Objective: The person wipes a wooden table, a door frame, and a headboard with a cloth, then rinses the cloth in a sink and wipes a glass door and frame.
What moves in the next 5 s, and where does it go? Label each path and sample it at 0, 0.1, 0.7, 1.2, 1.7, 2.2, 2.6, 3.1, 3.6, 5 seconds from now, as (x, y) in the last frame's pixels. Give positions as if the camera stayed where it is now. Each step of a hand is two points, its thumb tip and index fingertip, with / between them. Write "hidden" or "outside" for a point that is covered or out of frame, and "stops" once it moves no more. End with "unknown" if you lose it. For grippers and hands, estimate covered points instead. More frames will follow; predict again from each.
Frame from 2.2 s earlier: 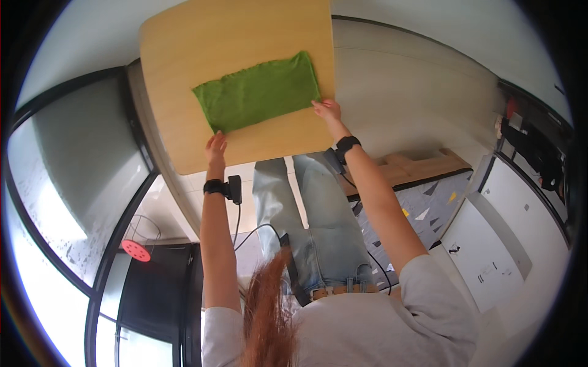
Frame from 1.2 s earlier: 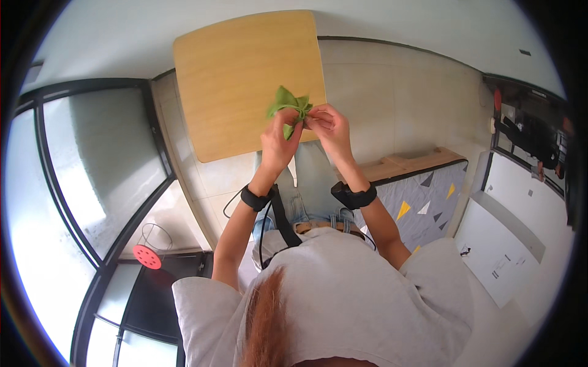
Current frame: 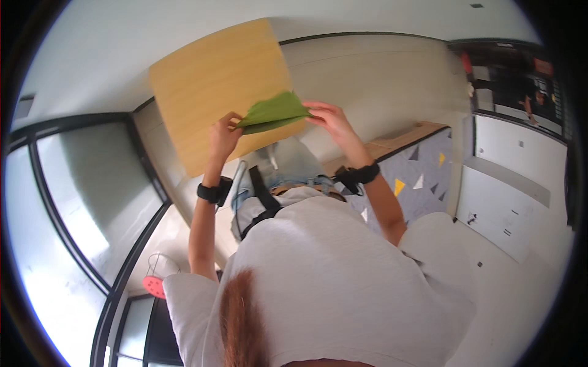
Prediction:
green cloth: (274, 113) (267, 124) (262, 104) (265, 113) (266, 114) (266, 106) (260, 113) (253, 97) (251, 113) (247, 69)
left hand: (241, 129)/(241, 121) (239, 129)/(239, 118) (235, 115)/(236, 104) (244, 122)/(242, 110) (232, 119)/(236, 101) (231, 126)/(233, 117) (228, 125)/(228, 119) (231, 119)/(234, 113) (258, 136)/(253, 120) (253, 83)/(249, 68)
right hand: (313, 109)/(306, 103) (311, 114)/(304, 110) (293, 99)/(291, 100) (295, 113)/(295, 104) (300, 103)/(298, 101) (301, 96)/(299, 95) (292, 105)/(291, 103) (281, 104)/(281, 98) (261, 130)/(257, 116) (252, 77)/(252, 65)

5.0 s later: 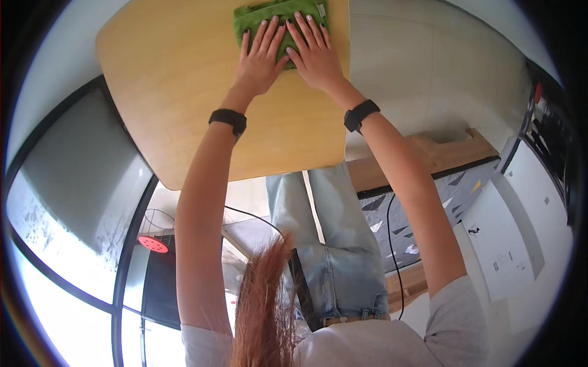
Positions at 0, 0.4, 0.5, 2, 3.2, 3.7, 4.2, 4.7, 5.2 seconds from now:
green cloth: (281, 26) (302, 110) (298, 117) (430, 167) (562, 191) hidden hidden hidden hidden
left hand: (290, 53)/(285, 24) (306, 147)/(304, 120) (296, 155)/(298, 130) (427, 160)/(440, 145) (565, 210)/(565, 195) (568, 174)/(568, 164) unknown
right hand: (289, 44)/(292, 21) (307, 142)/(310, 118) (297, 150)/(302, 125) (417, 187)/(414, 186) (553, 195)/(559, 177) unknown

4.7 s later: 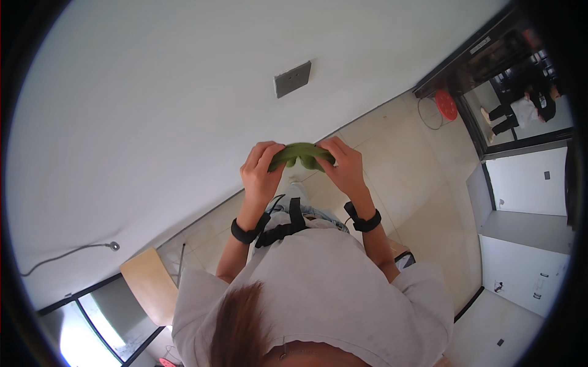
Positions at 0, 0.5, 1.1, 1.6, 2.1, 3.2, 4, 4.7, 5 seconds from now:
green cloth: (301, 154) (301, 96) (309, 152) (307, 184) (263, 248) (189, 326) (182, 364) outside outside
left hand: (282, 154)/(280, 144) (283, 106)/(283, 99) (297, 164)/(293, 157) (305, 195)/(292, 199) (256, 256)/(250, 255) (203, 329)/(195, 329) outside outside outside
right hand: (316, 154)/(321, 144) (311, 94)/(315, 86) (322, 144)/(317, 136) (316, 169)/(308, 165) (271, 235)/(263, 231) (183, 326)/(180, 329) (171, 356)/(170, 358) (146, 364)/(141, 365) (138, 366)/(131, 364)

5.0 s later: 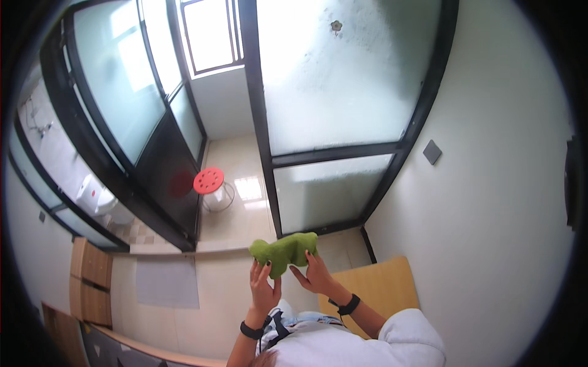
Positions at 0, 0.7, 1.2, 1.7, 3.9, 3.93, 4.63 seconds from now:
green cloth: (284, 251) (299, 163) (308, 137) (327, 91) (294, 113) (291, 121) (358, 150)
left hand: (277, 273)/(270, 260) (292, 181)/(290, 161) (301, 152)/(301, 135) (316, 106)/(324, 90) (292, 127)/(280, 111) (286, 134)/(273, 119) (354, 164)/(360, 148)
right hand: (294, 265)/(303, 248) (298, 182)/(315, 163) (311, 154)/(312, 136) (332, 106)/(328, 93) (299, 126)/(293, 114) (294, 132)/(288, 121) (360, 165)/(360, 153)

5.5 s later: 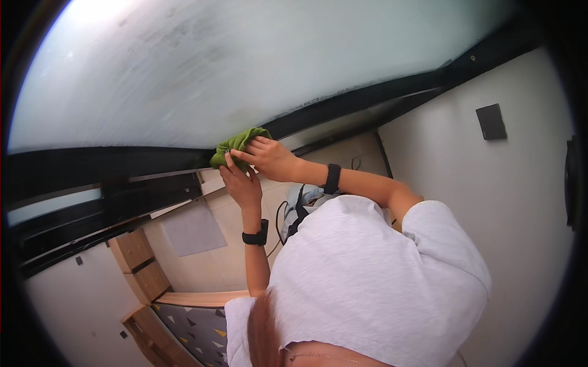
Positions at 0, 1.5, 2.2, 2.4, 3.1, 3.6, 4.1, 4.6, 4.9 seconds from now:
green cloth: (239, 146) (246, 148) (208, 259) (207, 271) (171, 276) (146, 255) (99, 232) (98, 212) (52, 229)
left hand: (250, 164)/(229, 150) (250, 174)/(242, 154) (223, 268)/(209, 268) (213, 280)/(206, 281) (174, 286)/(171, 285) (145, 268)/(141, 266) (106, 243)/(99, 242) (104, 220)/(97, 216) (60, 234)/(50, 232)
right hand: (254, 163)/(233, 148) (261, 149)/(245, 138) (214, 241)/(206, 240) (203, 253)/(197, 254) (165, 262)/(161, 263) (143, 243)/(142, 242) (107, 227)/(99, 230) (109, 211)/(98, 206) (63, 228)/(52, 218)

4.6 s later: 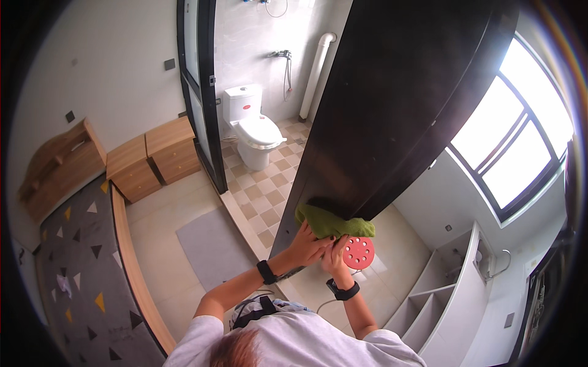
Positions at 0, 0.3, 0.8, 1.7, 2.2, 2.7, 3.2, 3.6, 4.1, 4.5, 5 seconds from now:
green cloth: (333, 224) (387, 137) (339, 211) (326, 222) (263, 266) (168, 261) (148, 220) (139, 181) (145, 162) (160, 180) (158, 184)
left hand: (328, 247)/(335, 234) (395, 192)/(411, 149) (335, 239)/(346, 225) (324, 254)/(329, 232) (259, 284)/(258, 275) (162, 256)/(156, 257) (138, 218)/(132, 211) (131, 179)/(125, 176) (125, 169)/(122, 163) (141, 172)/(151, 173) (148, 184)/(147, 185)
right hand: (327, 243)/(345, 228) (386, 190)/(399, 145) (331, 239)/(334, 211) (305, 258)/(330, 228) (260, 273)/(280, 255) (180, 268)/(180, 250) (163, 224)/(151, 210) (157, 182)/(149, 177) (159, 154)/(153, 145) (160, 158)/(164, 159) (166, 172)/(165, 161)

